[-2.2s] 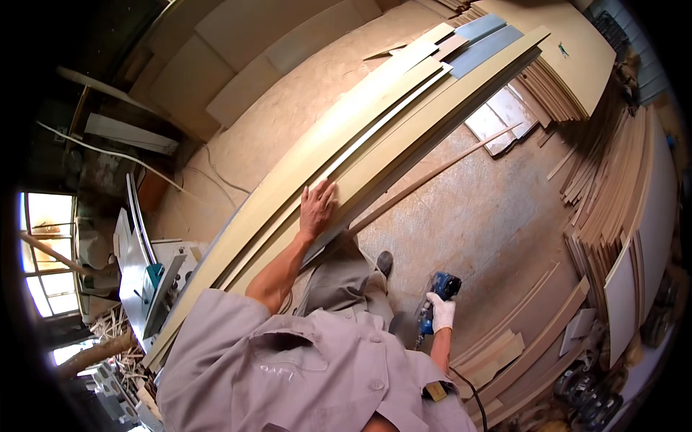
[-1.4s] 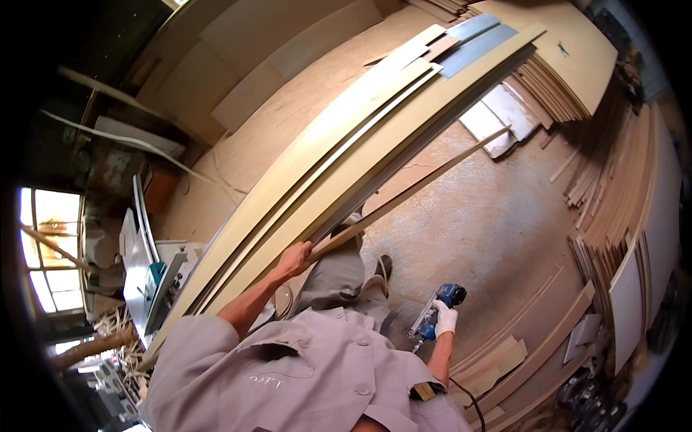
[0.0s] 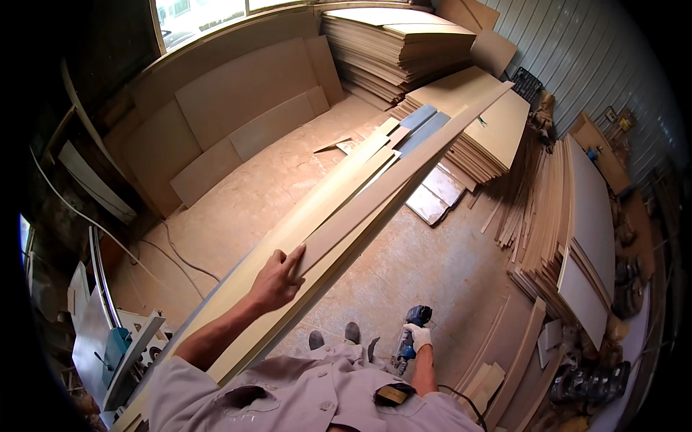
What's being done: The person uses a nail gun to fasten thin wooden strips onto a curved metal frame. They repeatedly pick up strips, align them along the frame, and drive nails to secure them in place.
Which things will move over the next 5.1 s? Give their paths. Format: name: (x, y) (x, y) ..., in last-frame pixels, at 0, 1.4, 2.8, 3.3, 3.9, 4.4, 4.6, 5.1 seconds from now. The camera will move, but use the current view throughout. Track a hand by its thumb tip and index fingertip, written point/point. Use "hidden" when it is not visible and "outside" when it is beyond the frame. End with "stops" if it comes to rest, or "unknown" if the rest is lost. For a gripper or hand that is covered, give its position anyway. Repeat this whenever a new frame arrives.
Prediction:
blue pneumatic nail gun: (414, 326) (418, 337) (430, 301) (434, 270) (441, 255) (445, 262) (450, 262) (448, 240)
long brown wooden strip: (321, 241) (318, 264) (338, 278) (350, 273) stops
long pale yellow wooden strip: (289, 234) (289, 234) (289, 234) (289, 234) (337, 217) (359, 198) (354, 200) (270, 269)
left hand: (303, 284)/(304, 248) (305, 293)/(296, 270) (333, 287)/(323, 270) (309, 268)/(291, 245) (318, 252)/(307, 235) (382, 200)/(370, 191) (386, 197)/(372, 188) (305, 271)/(291, 251)
right hand: (406, 325)/(408, 327) (408, 338)/(410, 339) (423, 303)/(424, 305) (428, 273)/(430, 275) (434, 259)/(435, 261) (439, 266)/(440, 267) (442, 266)/(444, 269) (428, 261)/(431, 262)

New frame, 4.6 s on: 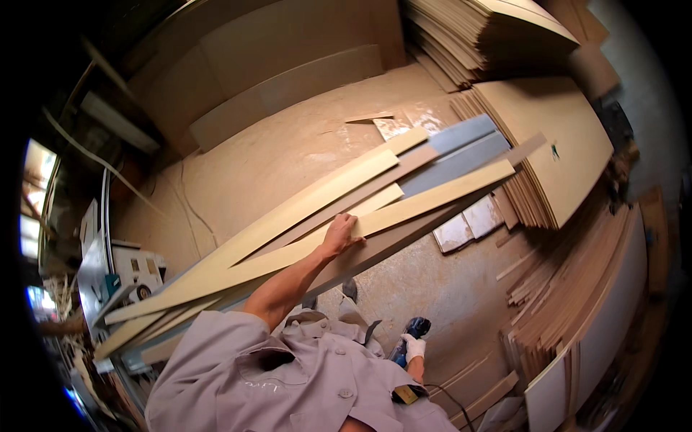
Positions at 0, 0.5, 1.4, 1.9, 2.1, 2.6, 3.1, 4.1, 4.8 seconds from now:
blue pneumatic nail gun: (414, 334) (427, 309) (403, 335) (405, 356) (411, 360) (440, 354) (493, 326) (587, 248) (577, 202)
long pale yellow wooden strip: (313, 244) (216, 282) (232, 306) (302, 288) (306, 283) (345, 246) (371, 237) (492, 167) (527, 154)
left hand: (366, 242)/(354, 224) (253, 289)/(244, 266) (237, 320)/(225, 297) (288, 308)/(280, 287) (289, 303)/(279, 282) (274, 297)/(271, 275) (311, 275)/(300, 253) (532, 159)/(528, 143) (531, 157)/(529, 143)
right hand: (403, 334)/(404, 337) (395, 318)/(398, 321) (391, 338)/(394, 340) (394, 354)/(395, 355) (400, 358)/(400, 359) (432, 355)/(431, 356) (501, 381)/(500, 382) (582, 249)/(581, 249) (576, 206)/(576, 207)

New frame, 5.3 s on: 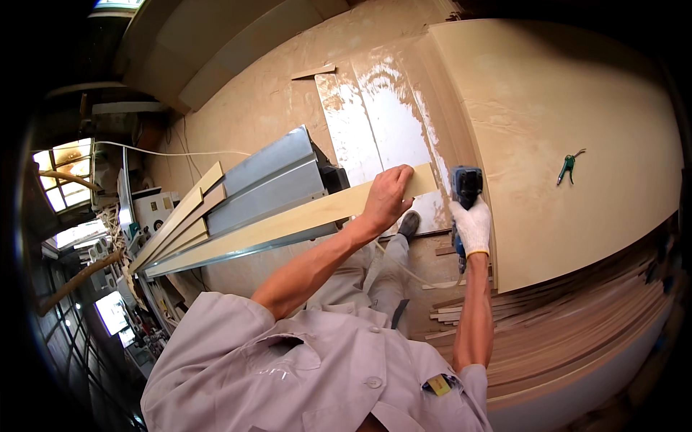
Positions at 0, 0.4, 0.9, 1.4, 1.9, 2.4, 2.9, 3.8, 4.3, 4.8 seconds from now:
blue pneumatic nail gun: (466, 190) (459, 185) (462, 189) (473, 209) (468, 209) (465, 223) (480, 218) (468, 218) (392, 218) (355, 220)
long pale yellow wooden strip: (259, 232) (261, 227) (267, 220) (262, 221) (263, 223) (260, 224) (207, 247) (226, 241) (216, 245) (215, 248)
left hand: (409, 200)/(411, 173) (414, 202)/(417, 173) (413, 205)/(414, 174) (418, 208)/(416, 173) (419, 209)/(417, 173) (419, 206)/(417, 171) (263, 250)/(257, 228) (318, 237)/(308, 208) (323, 229)/(316, 204) (328, 228)/(319, 203)
right hand: (454, 203)/(458, 202) (448, 201)/(456, 201) (453, 203)/(460, 204) (456, 232)/(467, 226) (452, 233)/(464, 228) (452, 249)/(461, 242) (463, 240)/(471, 231) (450, 239)/(455, 230) (382, 241)/(387, 242) (345, 242)/(354, 242)

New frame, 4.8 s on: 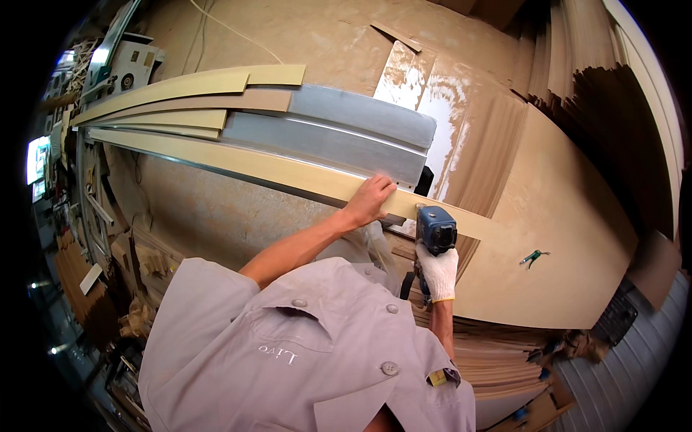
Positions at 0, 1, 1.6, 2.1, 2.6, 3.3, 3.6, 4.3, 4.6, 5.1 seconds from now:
blue pneumatic nail gun: (436, 231) (485, 246) (408, 222) (332, 202) (363, 213) (356, 216) (391, 227) (447, 240) (470, 249) (491, 255)
long pale yellow wooden strip: (234, 160) (238, 161) (212, 153) stops
left hand: (384, 212)/(396, 188) (276, 176)/(286, 157) (291, 180)/(300, 159) (299, 182)/(305, 153) (247, 168)/(252, 148) (240, 163)/(248, 146) (240, 161)/(248, 144) stops
right hand: (419, 244)/(422, 246) (468, 253)/(469, 251) (386, 232)/(389, 228) (316, 212)/(319, 213) (344, 223)/(346, 221) (344, 226)/(345, 230) (375, 239)/(376, 240) (432, 249)/(434, 249) (455, 255)/(456, 257) (476, 258)/(476, 261)

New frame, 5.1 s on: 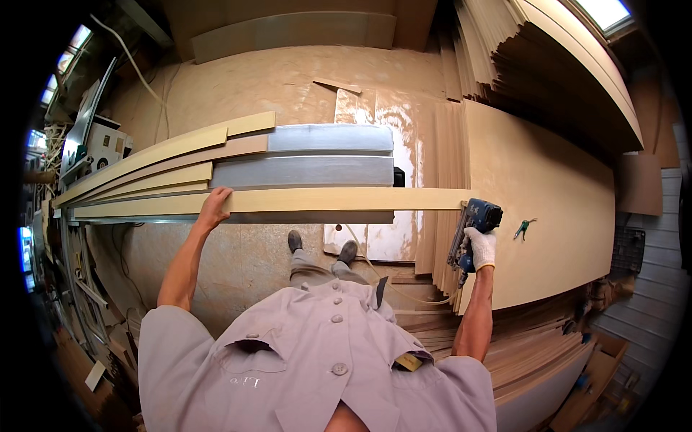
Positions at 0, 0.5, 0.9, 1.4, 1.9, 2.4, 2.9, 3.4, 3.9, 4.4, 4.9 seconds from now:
blue pneumatic nail gun: (480, 219) (436, 207) (355, 213) (244, 225) (239, 226) (236, 230) (219, 223) (248, 215) (279, 210) (308, 213) (308, 215)
long pale yellow wooden strip: (199, 203) (193, 204) (205, 202) (177, 207) (175, 208) (180, 212) (183, 211) (186, 211) (192, 209) (200, 208) (194, 206)
left hand: (226, 212)/(230, 192) (232, 212)/(235, 191) (242, 211)/(244, 190) (157, 216)/(158, 198) (156, 218)/(156, 200) (154, 222)/(155, 201) (163, 223)/(165, 201) stops
right hand: (469, 228)/(470, 231) (425, 222)/(425, 218) (341, 227)/(343, 223) (234, 239)/(238, 239) (225, 242)/(236, 237) (218, 247)/(235, 240) (206, 236)/(215, 233) (238, 230)/(242, 229) (268, 226)/(272, 224) (298, 226)/(302, 230) (294, 229)/(296, 228)

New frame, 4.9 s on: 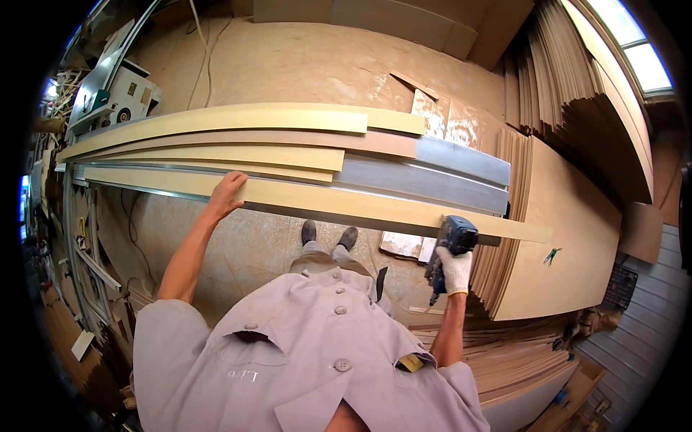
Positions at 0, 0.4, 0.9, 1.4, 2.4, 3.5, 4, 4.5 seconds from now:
blue pneumatic nail gun: (456, 238) (361, 228) (393, 232) (434, 240) (482, 245) (237, 204) (203, 202) (201, 201)
long pale yellow wooden strip: (286, 194) (280, 192) (295, 193) (301, 193) (301, 194) (189, 186) (176, 185) (178, 184)
right hand: (439, 248)/(440, 247) (352, 244)/(354, 242) (383, 248)/(383, 253) (424, 251)/(424, 253) (466, 251)/(468, 251) (228, 219)/(232, 214) (191, 216)/(200, 210) (189, 215)/(198, 211)

